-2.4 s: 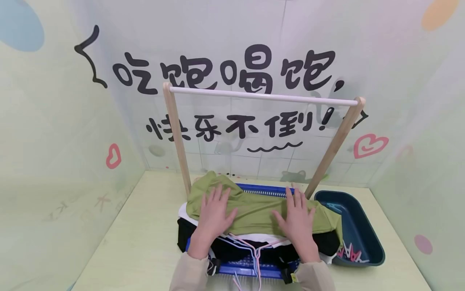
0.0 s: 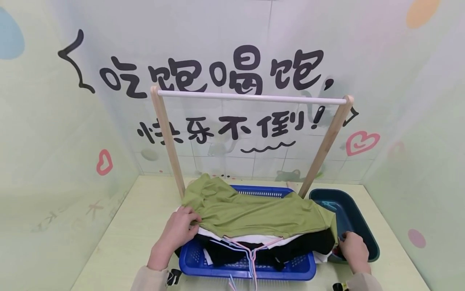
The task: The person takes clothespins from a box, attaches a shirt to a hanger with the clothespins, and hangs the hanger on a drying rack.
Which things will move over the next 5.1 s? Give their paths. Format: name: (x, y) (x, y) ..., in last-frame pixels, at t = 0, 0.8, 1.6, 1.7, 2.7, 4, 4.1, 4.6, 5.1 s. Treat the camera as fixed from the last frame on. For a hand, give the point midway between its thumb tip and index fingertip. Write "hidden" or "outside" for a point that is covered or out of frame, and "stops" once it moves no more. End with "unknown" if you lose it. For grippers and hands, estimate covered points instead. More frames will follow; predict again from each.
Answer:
green T-shirt on pink hanger: (254, 213) (255, 213) (256, 207) stops
gray clothespin: hidden hidden hidden hidden (341, 211) (224, 198) (220, 198) (210, 197) (207, 201)
left hand: (192, 224) (193, 223) (194, 212) (195, 210) (193, 206) stops
right hand: (333, 240) (335, 239) (333, 238) (333, 235) (334, 210) (219, 195) (214, 194) (203, 195) (198, 198)

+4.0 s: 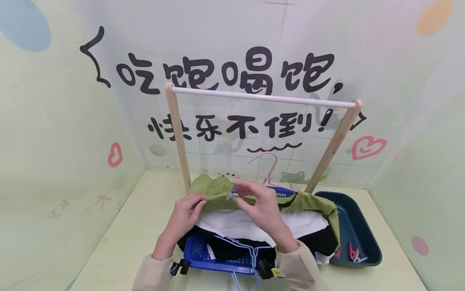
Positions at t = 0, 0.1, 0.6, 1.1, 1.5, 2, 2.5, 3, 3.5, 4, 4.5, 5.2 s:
gray clothespin: (232, 194) (228, 193) (219, 193) (215, 196) stops
right hand: (227, 190) (223, 189) (211, 190) (207, 193) (206, 195) (210, 194) (247, 202) (310, 213) (340, 232) (335, 249) (336, 250) (337, 244)

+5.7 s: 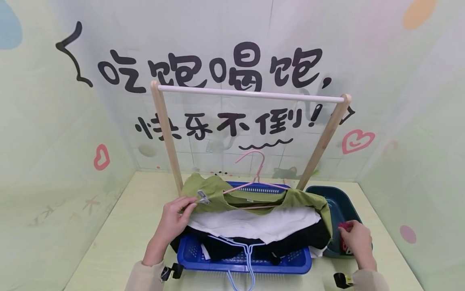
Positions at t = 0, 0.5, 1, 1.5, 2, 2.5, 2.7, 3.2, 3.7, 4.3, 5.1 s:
green T-shirt on pink hanger: (254, 201) (253, 201) (253, 201) (252, 201) (252, 201) (252, 202) (251, 203) (251, 204) (252, 204) (254, 203) (266, 191)
gray clothespin: (203, 197) (204, 197) (203, 197) (203, 198) (203, 197) (203, 198) (203, 199) (202, 199) (203, 199) (204, 195) (219, 164)
red clothespin: (344, 228) (346, 213) (330, 199) (315, 191) (306, 191) (304, 192) (303, 192) (303, 193) (303, 193) (308, 192) (332, 177)
left hand: (191, 203) (191, 204) (191, 204) (191, 204) (191, 204) (191, 205) (191, 205) (190, 206) (191, 207) (192, 202) (206, 169)
right hand: (336, 227) (338, 211) (324, 196) (311, 188) (302, 189) (299, 190) (298, 191) (297, 193) (304, 199) (308, 199) (332, 187)

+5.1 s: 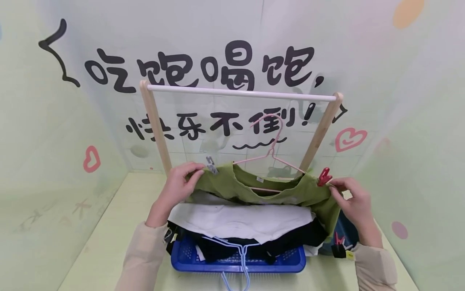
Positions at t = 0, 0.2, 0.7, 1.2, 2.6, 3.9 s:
green T-shirt on pink hanger: (259, 192) (265, 186) (273, 179) stops
gray clothespin: (211, 165) (218, 156) (229, 133) (233, 124) (230, 134) (235, 130)
red clothespin: (324, 177) (333, 171) (346, 159) (346, 153) (332, 162) (330, 165)
left hand: (198, 170) (204, 160) (215, 138) (219, 128) (217, 138) (221, 133)
right hand: (325, 186) (333, 180) (345, 171) (347, 164) (334, 175) (332, 178)

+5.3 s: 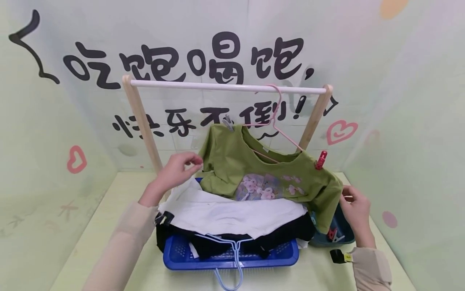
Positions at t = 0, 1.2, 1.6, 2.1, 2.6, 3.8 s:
white shirt on blue hanger: (237, 217) (237, 217) (237, 217) (235, 216) (235, 217) (239, 200)
left hand: (195, 165) (174, 224) (175, 224) (177, 224) (177, 224) (179, 200)

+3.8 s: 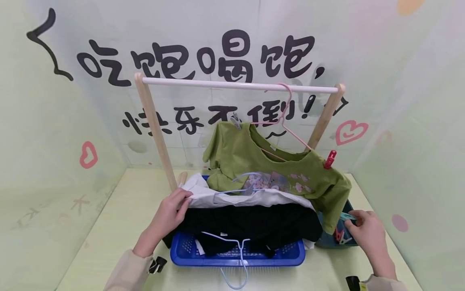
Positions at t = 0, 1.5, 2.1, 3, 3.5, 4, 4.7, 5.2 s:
turquoise clothespin: (347, 217) (294, 205) (236, 201) (205, 193) hidden hidden (201, 192) (202, 192)
right hand: (342, 218) (293, 206) (233, 202) (205, 191) (197, 187) (196, 189) (199, 189) (248, 201)

